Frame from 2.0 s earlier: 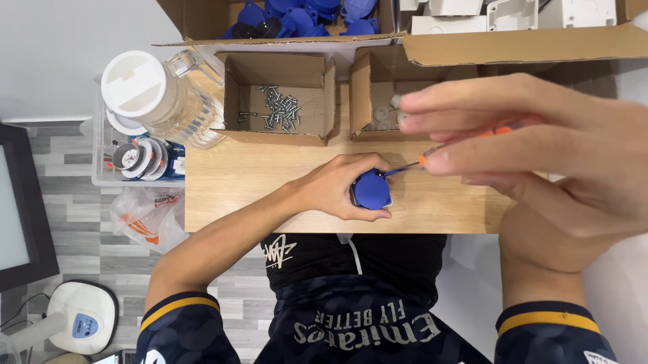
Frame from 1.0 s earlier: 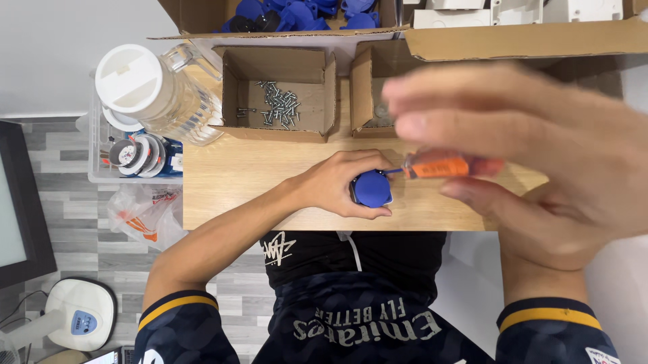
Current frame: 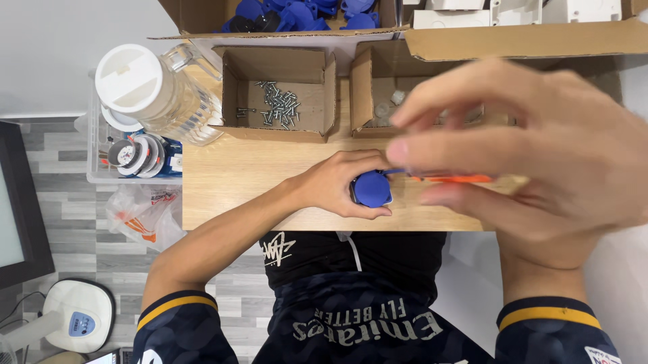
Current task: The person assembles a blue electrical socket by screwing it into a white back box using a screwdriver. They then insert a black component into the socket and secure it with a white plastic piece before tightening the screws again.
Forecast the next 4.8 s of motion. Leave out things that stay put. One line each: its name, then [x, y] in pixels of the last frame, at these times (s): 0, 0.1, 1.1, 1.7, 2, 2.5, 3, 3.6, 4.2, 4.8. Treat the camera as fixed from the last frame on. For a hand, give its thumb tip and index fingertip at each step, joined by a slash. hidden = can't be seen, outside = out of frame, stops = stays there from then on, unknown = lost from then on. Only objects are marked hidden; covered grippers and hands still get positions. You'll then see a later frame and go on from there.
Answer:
orange-handled screwdriver: [435, 176] [444, 158] [430, 154] [433, 174] [429, 170] [414, 168] [434, 172] [429, 158] [432, 166] [426, 157]
left hand: [388, 216]/[398, 173] [389, 218]/[390, 178] [386, 218]/[385, 180] [387, 219]/[392, 179] stops
right hand: [433, 183]/[401, 158] [470, 186]/[414, 183] [390, 194]/[415, 119] [439, 194]/[422, 154] [391, 171]/[404, 141] [403, 206]/[401, 139] [454, 196]/[451, 152] [401, 187]/[426, 137] [437, 186]/[424, 164] [376, 204]/[413, 129]

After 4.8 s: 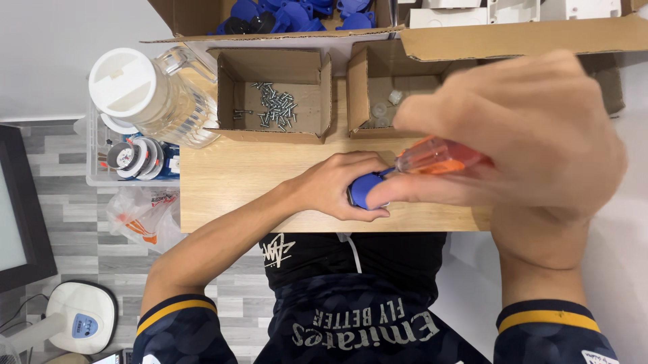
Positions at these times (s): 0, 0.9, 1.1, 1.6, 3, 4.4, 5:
orange-handled screwdriver: [423, 159] [425, 164] [427, 167] [441, 180] [461, 128] [333, 78] [451, 196]
small silver screw: hidden hidden hidden hidden hidden [211, 80] [324, 171]
left hand: [386, 218]/[389, 178] [385, 218]/[391, 173] [384, 217]/[388, 172] [385, 221]/[388, 174] [386, 214]/[388, 169] [383, 219]/[391, 169] [308, 219]/[294, 203]
right hand: [373, 207]/[409, 130] [424, 184]/[407, 150] [406, 163]/[419, 139] [473, 173]/[425, 158] [436, 138]/[434, 95] [347, 90]/[383, 63] [483, 213]/[522, 206]

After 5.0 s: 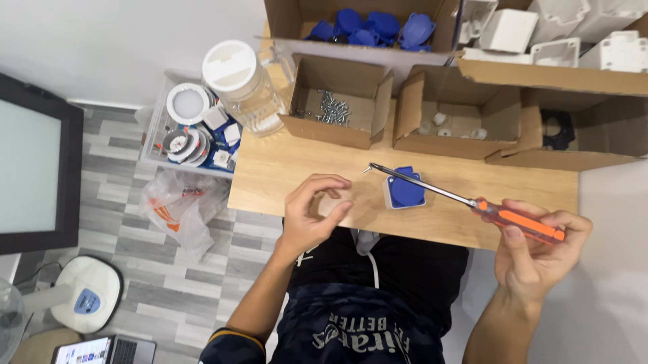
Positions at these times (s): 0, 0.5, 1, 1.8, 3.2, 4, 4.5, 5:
orange-handled screwdriver: [481, 207] [466, 242] [465, 260] [494, 288] [509, 177] [500, 168] [493, 171] [491, 171]
blue socket on white back box: [405, 189] [405, 189] [405, 189] [405, 189] [403, 207] stops
small silver screw: [367, 170] [357, 212] [360, 225] [373, 264] [415, 194] [421, 196] stops
left hand: [352, 201]/[344, 185] [362, 218]/[360, 209] [360, 228]/[358, 222] [389, 275]/[389, 260] [431, 234]/[422, 192] [425, 237]/[423, 194] stops
right hand: [510, 225]/[547, 222] [500, 261]/[532, 254] [495, 280]/[526, 274] [526, 306]/[586, 295] [514, 175]/[608, 132] [463, 171]/[558, 109] [458, 177]/[515, 121] [472, 189]/[513, 118]

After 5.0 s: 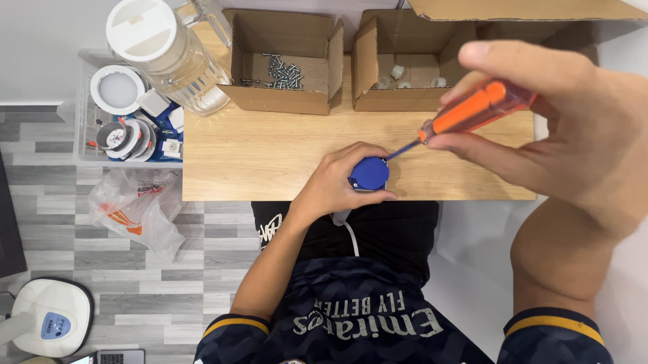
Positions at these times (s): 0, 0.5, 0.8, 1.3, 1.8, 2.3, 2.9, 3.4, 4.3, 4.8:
orange-handled screwdriver: [454, 119] [465, 116] [459, 112] [460, 119] [456, 109] [464, 117] [460, 111] [454, 139] [448, 132] [455, 129]
right hand: [435, 142]/[471, 54] [410, 103]/[518, 47] [464, 129]/[490, 32] [420, 108]/[483, 48] [439, 105]/[476, 34] [439, 121]/[481, 50] [415, 94]/[470, 46] [457, 153]/[463, 85] [460, 142]/[449, 87] [407, 128]/[465, 59]

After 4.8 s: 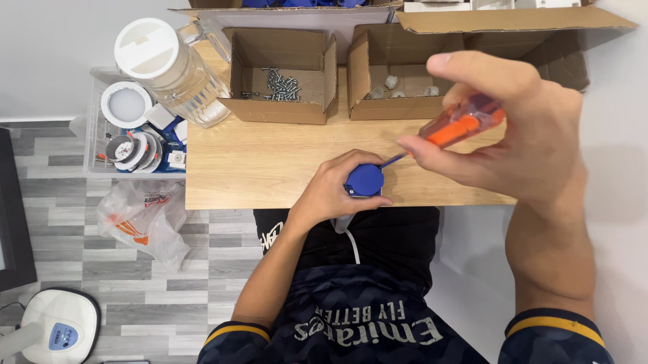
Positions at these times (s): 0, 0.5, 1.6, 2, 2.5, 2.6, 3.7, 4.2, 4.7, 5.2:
orange-handled screwdriver: [440, 133] [426, 132] [428, 133] [422, 140] [422, 133] [421, 134] [417, 145] [450, 159] [464, 125] [410, 89]
blue socket on white back box: [364, 181] [364, 180] [365, 181] [365, 181] [365, 182] [365, 181] [368, 189] [368, 189] [351, 164] [348, 168]
left hand: [390, 206]/[381, 164] [389, 206]/[381, 164] [389, 206]/[381, 165] [390, 206]/[381, 164] [390, 207]/[382, 165] [390, 207]/[382, 164] [398, 194]/[375, 166] [395, 196]/[374, 169] [383, 173]/[355, 143] [381, 177]/[353, 147]
right hand: [396, 134]/[445, 68] [403, 153]/[425, 84] [372, 162]/[433, 77] [430, 149]/[417, 100] [396, 128]/[418, 90] [393, 122]/[429, 89] [388, 158]/[420, 104] [435, 174]/[445, 149] [466, 144]/[483, 102] [402, 104]/[437, 47]

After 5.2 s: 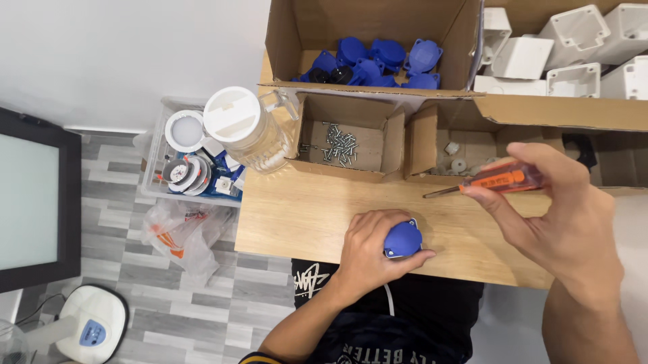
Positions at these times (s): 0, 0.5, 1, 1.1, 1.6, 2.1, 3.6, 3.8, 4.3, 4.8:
orange-handled screwdriver: [484, 183] [430, 150] [370, 133] [370, 132] [463, 162] [507, 252] [533, 289] [556, 300] [579, 268] [535, 246]
blue socket on white back box: [402, 240] [401, 240] [399, 240] [400, 241] [403, 243] [400, 250] [400, 250] [400, 250] [408, 255] [412, 252]
small silver screw: hidden hidden hidden hidden [329, 136] [380, 222] [385, 270] [408, 288] [444, 271] [442, 271]
left hand: [436, 254]/[409, 219] [433, 255]/[408, 221] [427, 254]/[406, 222] [428, 255]/[407, 222] [433, 272]/[403, 213] [377, 262]/[370, 237] [379, 266]/[382, 266] [411, 293]/[412, 277] [418, 276]/[418, 227] [432, 276]/[422, 231]
right hand: [471, 193]/[521, 150] [442, 166]/[487, 147] [366, 140]/[388, 131] [365, 140]/[387, 131] [486, 172]/[554, 171] [553, 272]/[591, 269] [575, 306]/[585, 277] [609, 318]/[593, 274] [589, 271]/[646, 243] [528, 247]/[634, 205]

